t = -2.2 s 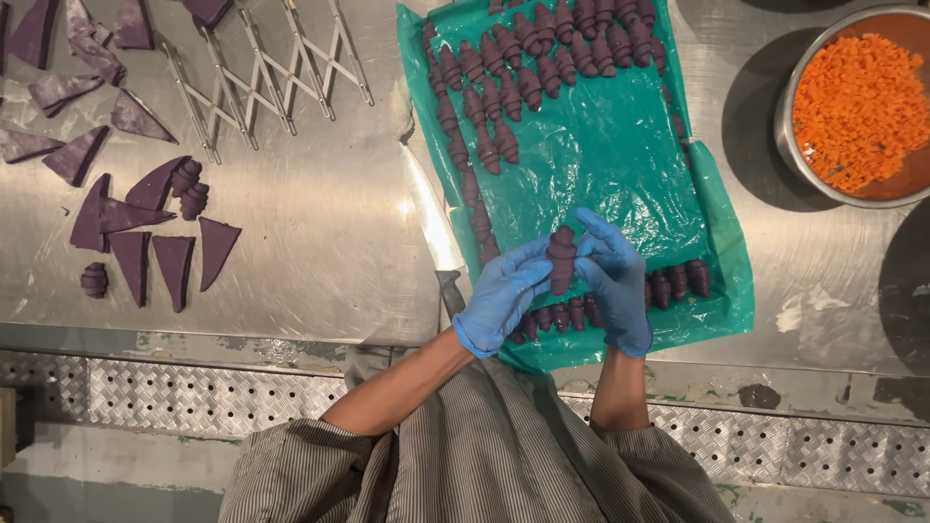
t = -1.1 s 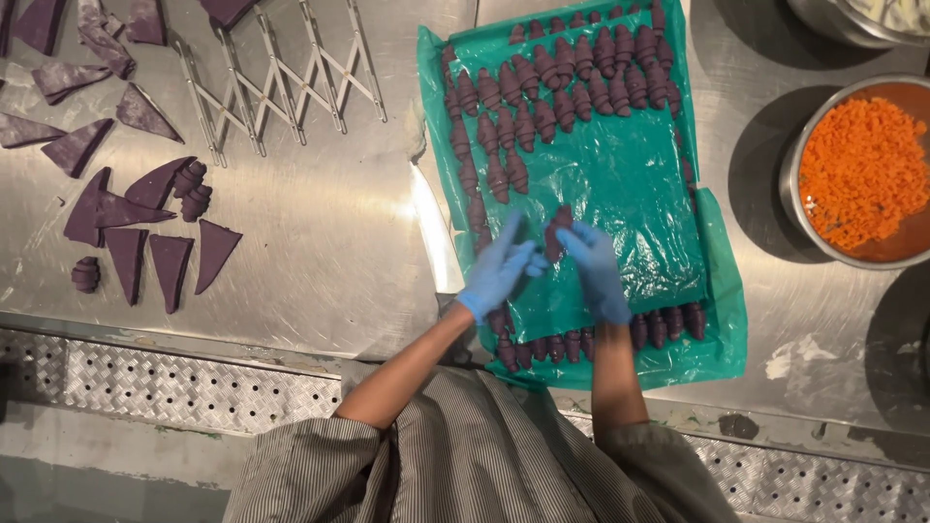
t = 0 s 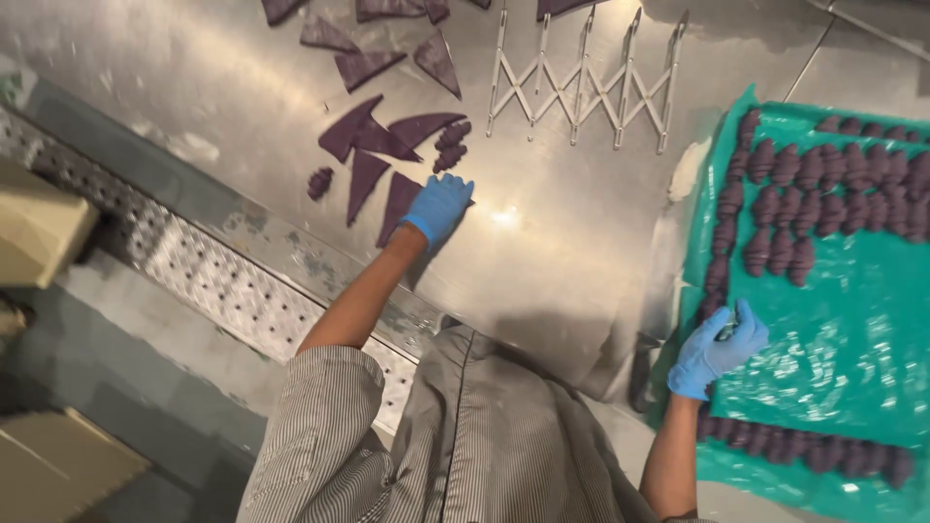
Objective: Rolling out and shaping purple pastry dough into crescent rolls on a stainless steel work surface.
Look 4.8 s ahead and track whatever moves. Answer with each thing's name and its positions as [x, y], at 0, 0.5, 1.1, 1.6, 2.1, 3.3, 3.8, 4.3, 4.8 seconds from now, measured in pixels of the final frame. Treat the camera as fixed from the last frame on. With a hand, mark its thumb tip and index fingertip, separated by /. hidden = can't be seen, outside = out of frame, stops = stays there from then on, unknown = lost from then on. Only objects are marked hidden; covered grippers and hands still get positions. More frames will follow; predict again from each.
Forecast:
purple dough piece: [453, 208] [464, 232] [504, 252] [547, 274] [556, 278] [550, 275] [561, 260] [567, 265] [554, 271]
left hand: [463, 203]/[466, 192] [475, 212]/[481, 209] [456, 249]/[470, 228] [537, 296]/[538, 246] [544, 287]/[546, 268] [549, 350]/[548, 304] [554, 347]/[556, 302] [545, 342]/[556, 299] [522, 303]/[536, 279]
right hand: [724, 307]/[741, 301] [670, 331]/[686, 324] [574, 312]/[574, 299] [572, 282]/[532, 272] [579, 269]/[569, 254] [557, 254]/[550, 249] [590, 180]/[580, 183] [622, 170]/[618, 164] [555, 316]/[566, 298]

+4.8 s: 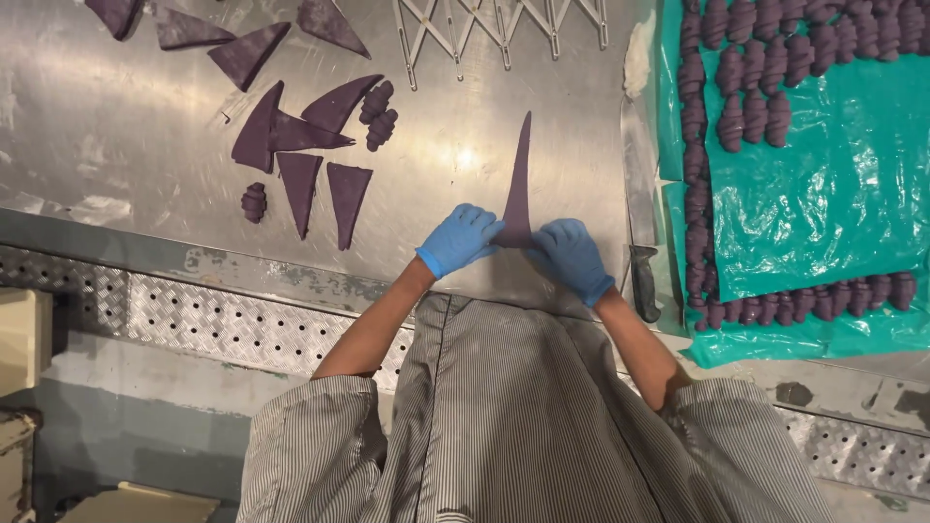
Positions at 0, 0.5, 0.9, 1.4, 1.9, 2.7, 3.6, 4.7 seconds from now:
left hand: [494, 248]/[501, 220] [489, 237]/[489, 229] [505, 228]/[505, 206] [499, 255]/[503, 234] [507, 249]/[496, 238] [507, 252]/[511, 231] [513, 235]/[510, 224] [529, 239]/[538, 211]
right hand: [530, 253]/[535, 231] [525, 243]/[531, 234] [522, 233]/[530, 229] [529, 260]/[531, 236] [516, 251]/[529, 240] [520, 252]/[524, 231] [523, 237]/[523, 222] [531, 235]/[533, 221]

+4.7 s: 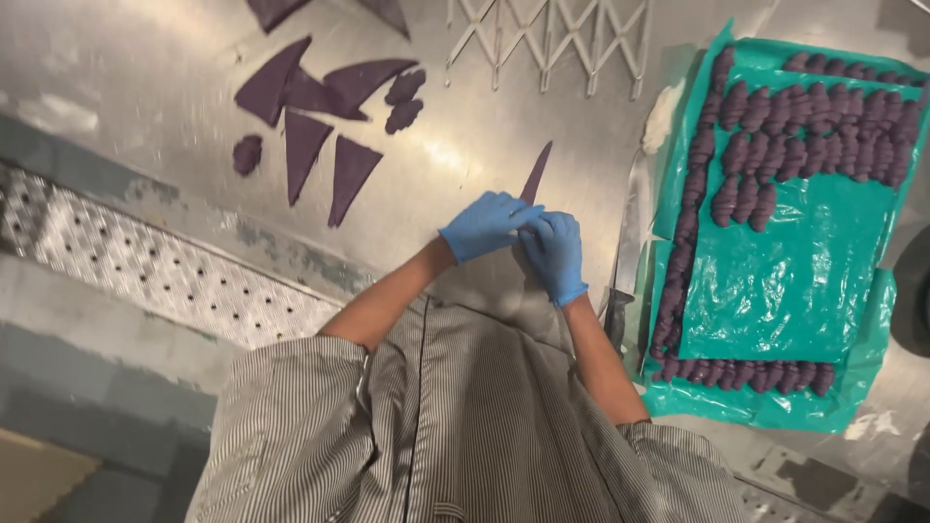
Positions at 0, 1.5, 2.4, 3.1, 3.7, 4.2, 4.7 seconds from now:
purple dough piece: [529, 196] [590, 298] [722, 359] [740, 364] [738, 365] [735, 365] [715, 313]
left hand: [523, 237]/[539, 212] [594, 303]/[611, 291] [740, 366]/[743, 348] [763, 378]/[768, 355] [761, 378]/[762, 355] [755, 375]/[757, 346] [710, 324]/[690, 287]
right hand: [524, 234]/[530, 221] [615, 330]/[647, 288] [772, 396]/[801, 358] [801, 403]/[813, 361] [804, 402]/[820, 361] [806, 403]/[813, 359] [753, 329]/[734, 310]

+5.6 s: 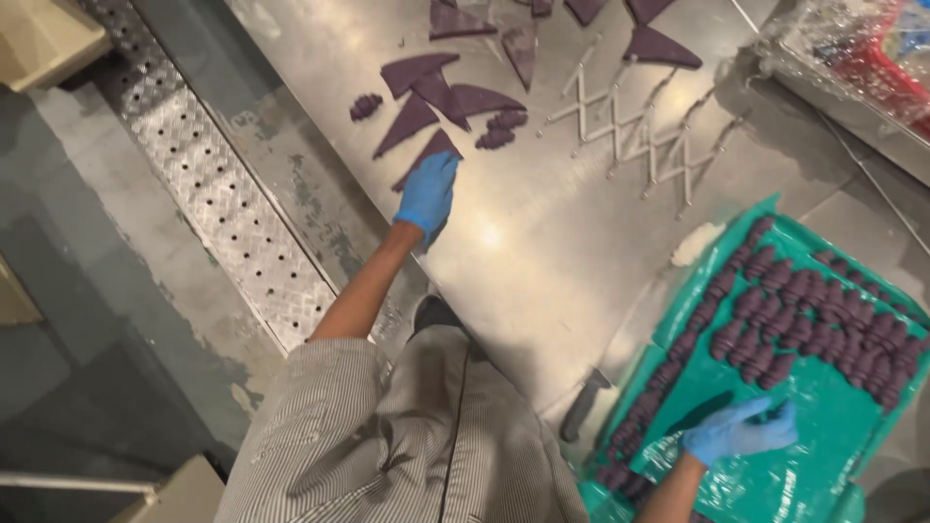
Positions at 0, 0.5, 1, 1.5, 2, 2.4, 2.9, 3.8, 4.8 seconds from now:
small purple crescent roll: [506, 121] [506, 121] [471, 139] [507, 175] [727, 419] [760, 404] stops
small purple crescent roll: [496, 139] [490, 151] [452, 185] [437, 231] [553, 337] [602, 407] [733, 429] [784, 406] [784, 406]
purple dough piece: [434, 150] [434, 150] [434, 150] [434, 150] [434, 150] [434, 150] [434, 150] [434, 150] [431, 216]
left hand: [447, 182]/[450, 156] [486, 168]/[482, 145] [458, 193]/[452, 168] [434, 237]/[441, 213] [552, 338]/[565, 325] [610, 415]/[616, 401] [754, 440]/[754, 419] [528, 315]/[528, 304] [444, 203]/[448, 203]
right hand: [768, 396]/[784, 402] [564, 284]/[577, 277] [460, 154]/[459, 141] [508, 178]/[516, 169] [747, 430]/[748, 423] [770, 412]/[787, 414] [798, 466]/[799, 455] [789, 420]/[818, 432] [564, 362]/[575, 354]

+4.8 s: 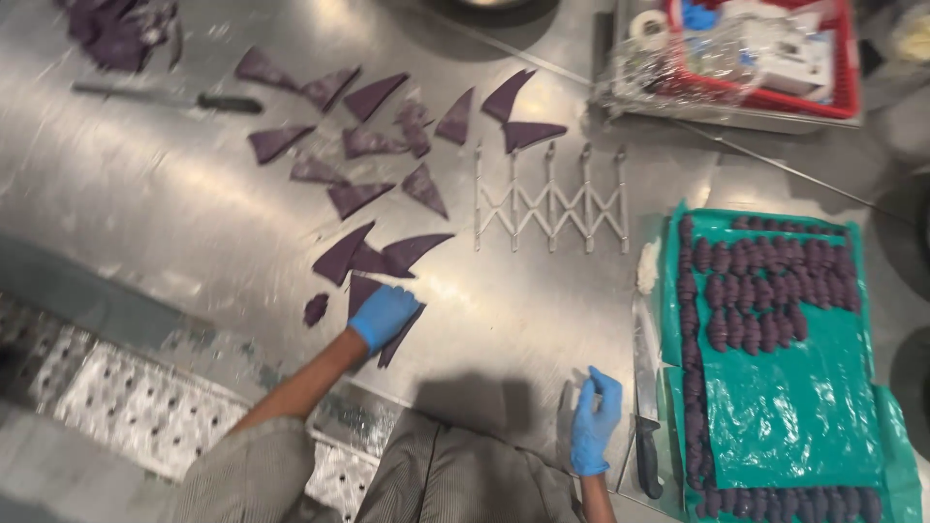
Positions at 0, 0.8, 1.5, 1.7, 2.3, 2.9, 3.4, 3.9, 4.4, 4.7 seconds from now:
purple dough piece: [403, 327] [398, 372] [528, 358] [515, 362] [505, 362] [511, 350] [517, 341] [516, 338] [514, 347] [512, 350]
left hand: [408, 311]/[411, 309] [398, 373]/[407, 360] [506, 363]/[513, 352] [494, 371]/[501, 360] [501, 427]/[500, 414] [515, 436]/[513, 386] [518, 434]/[517, 384] [483, 405]/[488, 396] [486, 376]/[490, 369] [481, 379]/[492, 369]
right hand: [590, 383]/[593, 370] [560, 403]/[555, 389] [546, 342]/[527, 333] [529, 334]/[512, 332] [509, 338]/[499, 337] [523, 308]/[514, 308] [541, 256]/[532, 263] [542, 310]/[549, 292] [521, 390]/[522, 373] [521, 393]/[519, 376]

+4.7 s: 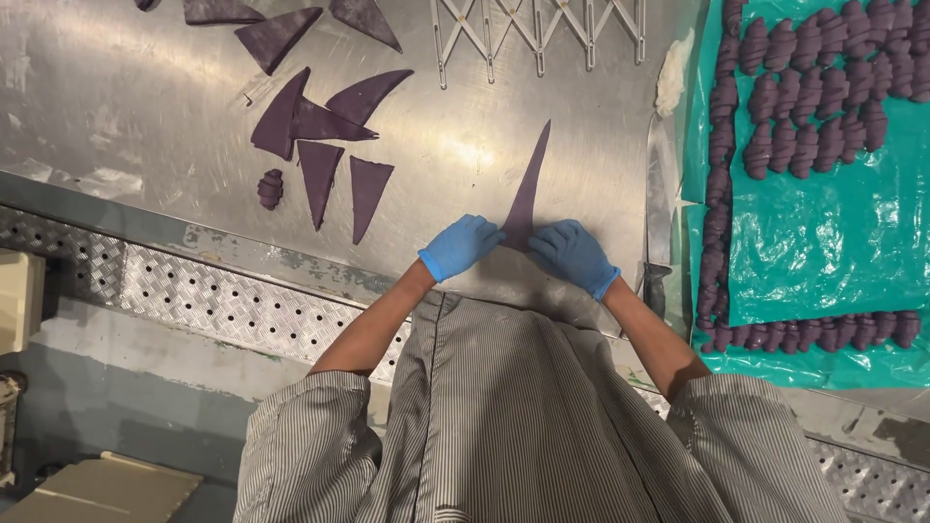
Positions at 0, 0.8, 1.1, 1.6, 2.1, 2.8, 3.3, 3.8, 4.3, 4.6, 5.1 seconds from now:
purple dough piece: [522, 211] [521, 212] [520, 210] [523, 206] [519, 201] [524, 200] [523, 199] [529, 189] [554, 203] [586, 238] [630, 272]
left hand: [491, 245]/[501, 233] [505, 234]/[502, 209] [504, 248]/[506, 226] [508, 245]/[505, 235] [509, 244]/[509, 228] [516, 231]/[511, 217] [510, 233]/[514, 215] [525, 216]/[536, 208] [538, 198]/[549, 185] [566, 243]/[575, 218] [596, 264]/[613, 245]
right hand: [535, 255]/[532, 238] [538, 244]/[538, 233] [523, 256]/[529, 237] [519, 242]/[534, 227] [529, 247]/[526, 232] [522, 242]/[526, 224] [522, 239]/[525, 216] [529, 227]/[546, 203] [563, 219]/[580, 163] [586, 252]/[595, 199] [621, 293]/[653, 234]

